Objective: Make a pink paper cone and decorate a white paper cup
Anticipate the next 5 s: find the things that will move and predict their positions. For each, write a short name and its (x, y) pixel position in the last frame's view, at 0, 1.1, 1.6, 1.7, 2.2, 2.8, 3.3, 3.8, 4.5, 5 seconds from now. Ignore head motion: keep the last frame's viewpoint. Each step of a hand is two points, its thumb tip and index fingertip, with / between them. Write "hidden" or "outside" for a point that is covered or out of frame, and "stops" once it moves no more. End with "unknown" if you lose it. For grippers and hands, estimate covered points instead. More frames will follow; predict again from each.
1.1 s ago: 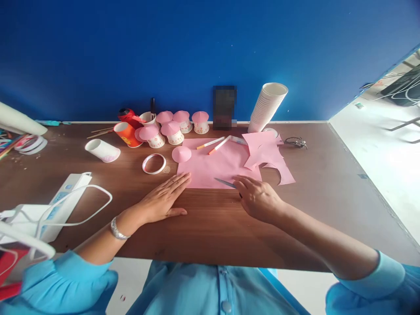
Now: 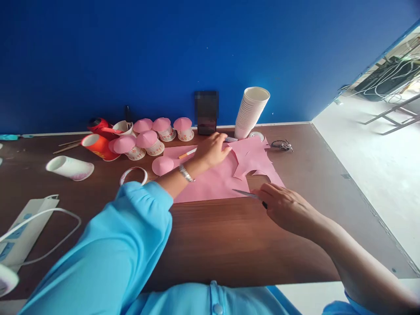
black-handled scissors: (254, 196) (267, 165) stops
cut pink paper scrap: (251, 157) (246, 166) stops
white paper cup: (256, 96) (256, 96) (256, 96) (256, 96) (261, 97) (255, 100) (234, 85) (195, 167) (204, 170) (203, 174)
left hand: (227, 149)/(226, 141) (163, 182)/(166, 182) (190, 166)/(195, 165) (205, 145)/(207, 143) (256, 97)/(253, 102) (251, 98)/(246, 106) (229, 102)/(228, 107) (185, 181)/(192, 174) (167, 178)/(167, 162) (164, 177)/(168, 171)
right hand: (271, 201)/(257, 200) (264, 166)/(256, 160) unknown

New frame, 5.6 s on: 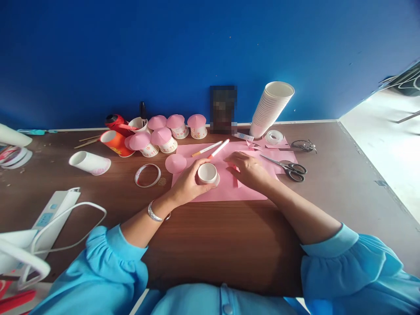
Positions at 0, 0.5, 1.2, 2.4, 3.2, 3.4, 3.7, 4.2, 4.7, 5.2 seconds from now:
white paper cup: (208, 175) (207, 176) (206, 177) (207, 178) (207, 178) (207, 178) (207, 178) (211, 181) (202, 164) (203, 163)
white marker with red end: (220, 147) (220, 147) (220, 151) (221, 153) (235, 140) (235, 141) (234, 141) (233, 144) (244, 142) (239, 170)
red marker cap: (211, 157) (211, 157) (211, 152) (201, 158) (201, 163) (198, 159) (198, 158) stops
left hand: (217, 184)/(213, 164) (211, 185)/(213, 166) (203, 184)/(209, 161) (206, 160)/(206, 158) (201, 165)/(206, 161) (193, 167)/(205, 160) (195, 181)/(205, 163) (212, 195)/(216, 172) (198, 167)/(210, 164) (200, 163)/(211, 165)
right hand: (228, 168)/(224, 166) (223, 150)/(219, 153) (227, 150)/(222, 150) (219, 150)/(218, 160) (236, 137)/(232, 139) (235, 139)/(231, 140) (235, 140)/(230, 141) (234, 140)/(229, 142) (238, 137)/(243, 141) (236, 166)/(234, 172)

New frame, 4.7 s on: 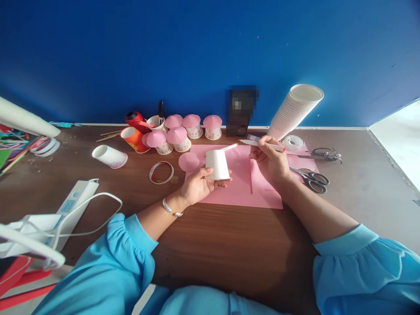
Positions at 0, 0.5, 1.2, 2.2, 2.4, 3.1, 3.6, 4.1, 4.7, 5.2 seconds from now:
white marker with red end: (263, 145) (260, 175) (255, 178) (272, 188) (262, 175) (250, 189) (253, 189) (256, 183) (242, 174) (245, 171)
left hand: (214, 168)/(224, 166) (217, 165)/(226, 167) (221, 174)/(229, 171) (226, 175)/(226, 162) (229, 175)/(227, 162) (232, 178)/(228, 165) (233, 181)/(227, 167) (232, 180)/(227, 165) (226, 179)/(229, 168) (224, 179)/(228, 164)
right hand: (258, 140)/(261, 144) (256, 171)/(252, 176) (251, 175)/(246, 178) (249, 182)/(250, 178) (243, 175)/(246, 173) (234, 184)/(228, 179) (235, 184)/(235, 181) (240, 182)/(233, 176) (223, 189)/(227, 162) (225, 186)/(231, 158)

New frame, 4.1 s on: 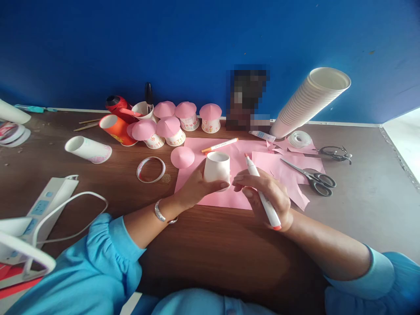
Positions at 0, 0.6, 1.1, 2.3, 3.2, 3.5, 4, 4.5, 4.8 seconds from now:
white marker with red end: (262, 192) (244, 177) (248, 175) hidden (262, 184) (262, 185) (265, 192) (261, 191) (260, 192)
left hand: (232, 183)/(226, 164) (225, 183)/(228, 168) (223, 182)/(226, 163) (226, 184)/(228, 167) (230, 190)/(231, 178) (231, 189)/(230, 177) (229, 187)/(227, 171) stops
right hand: (243, 189)/(235, 183) (220, 193)/(227, 163) (223, 189)/(232, 158) unknown

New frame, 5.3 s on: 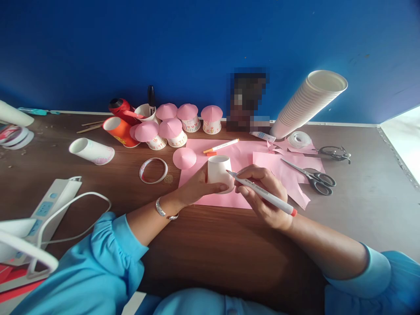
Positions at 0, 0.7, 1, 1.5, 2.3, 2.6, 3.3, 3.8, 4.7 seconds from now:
white marker with red end: (262, 192) (263, 191) (262, 194) (258, 197) (251, 198) (252, 197) (260, 187) stops
left hand: (232, 187)/(230, 173) (232, 188)/(229, 173) (232, 187)/(229, 173) (238, 187)/(229, 165) (240, 187)/(229, 171) (239, 188)/(229, 172) (235, 187)/(231, 171) (234, 187)/(230, 169) (234, 186)/(232, 173)
right hand: (239, 188)/(239, 182) (241, 183)/(241, 181) (239, 184)/(240, 184) (236, 188)/(236, 186) (232, 185)/(229, 185) (233, 184)/(230, 184) (239, 176)/(239, 176) (239, 174)/(240, 174) (240, 178)/(240, 178)

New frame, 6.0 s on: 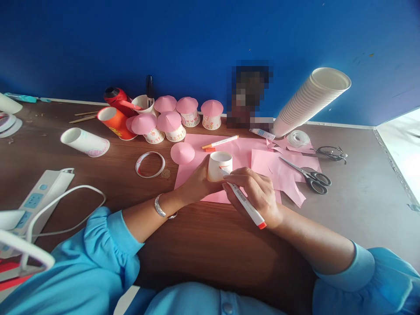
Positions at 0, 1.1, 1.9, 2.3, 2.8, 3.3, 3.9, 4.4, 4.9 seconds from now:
white marker with red end: (245, 201) (250, 200) (254, 190) (256, 190) (256, 190) (258, 194) (246, 203) (252, 196) (255, 190)
left hand: (237, 185)/(226, 171) (233, 183)/(225, 167) (230, 181)/(227, 167) (229, 181)/(227, 168) (231, 182)/(227, 170) (231, 182)/(227, 170) (238, 185)/(226, 175) (235, 183)/(226, 170) (232, 181)/(229, 169)
right hand: (228, 185)/(222, 182) (231, 182)/(229, 185) (236, 177)/(235, 178) (238, 177)/(237, 177) (237, 176)/(236, 177) (238, 180)/(236, 181) (228, 185)/(223, 185) (233, 180)/(229, 179) (237, 176)/(236, 176)

